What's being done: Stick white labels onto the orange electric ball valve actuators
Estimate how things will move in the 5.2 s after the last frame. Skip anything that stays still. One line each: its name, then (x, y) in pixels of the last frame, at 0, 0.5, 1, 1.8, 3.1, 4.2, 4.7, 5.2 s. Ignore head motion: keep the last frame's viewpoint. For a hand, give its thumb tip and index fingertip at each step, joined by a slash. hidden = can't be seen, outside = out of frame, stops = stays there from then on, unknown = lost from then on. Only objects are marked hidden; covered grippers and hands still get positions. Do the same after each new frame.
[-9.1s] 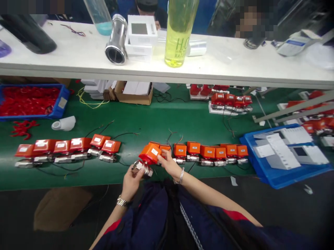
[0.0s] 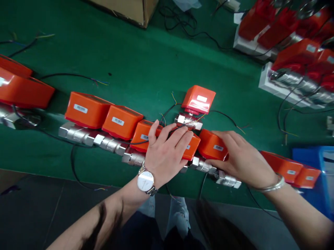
orange valve actuator with steel body: (120, 127) (120, 127) (120, 127) (120, 127) (120, 127) (120, 130) (107, 127) (312, 139)
orange valve actuator with steel body: (188, 148) (193, 148) (197, 83) (164, 92) stops
orange valve actuator with steel body: (211, 149) (237, 120) (234, 117) (229, 113) stops
left hand: (186, 155)/(193, 133) (196, 156)/(199, 139) (202, 93)/(206, 55) (149, 103)/(138, 47) (99, 132)/(60, 94) (94, 129)/(63, 98) (97, 127)/(62, 98) unknown
right hand: (209, 161)/(214, 134) (235, 128)/(241, 104) unknown

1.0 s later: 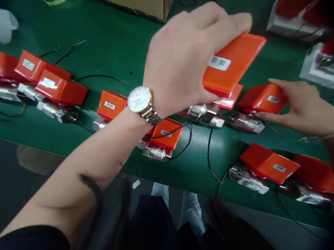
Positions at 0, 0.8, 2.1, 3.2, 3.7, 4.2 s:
orange valve actuator with steel body: (142, 122) (142, 122) (142, 122) (142, 124) (133, 121) outside
orange valve actuator with steel body: (228, 73) (184, 86) stops
orange valve actuator with steel body: (264, 112) (257, 108) stops
left hand: (235, 84)/(242, 40) (171, 97)/(162, 40) (124, 125)/(94, 91) (121, 123)/(96, 95) (122, 121)/(95, 95) unknown

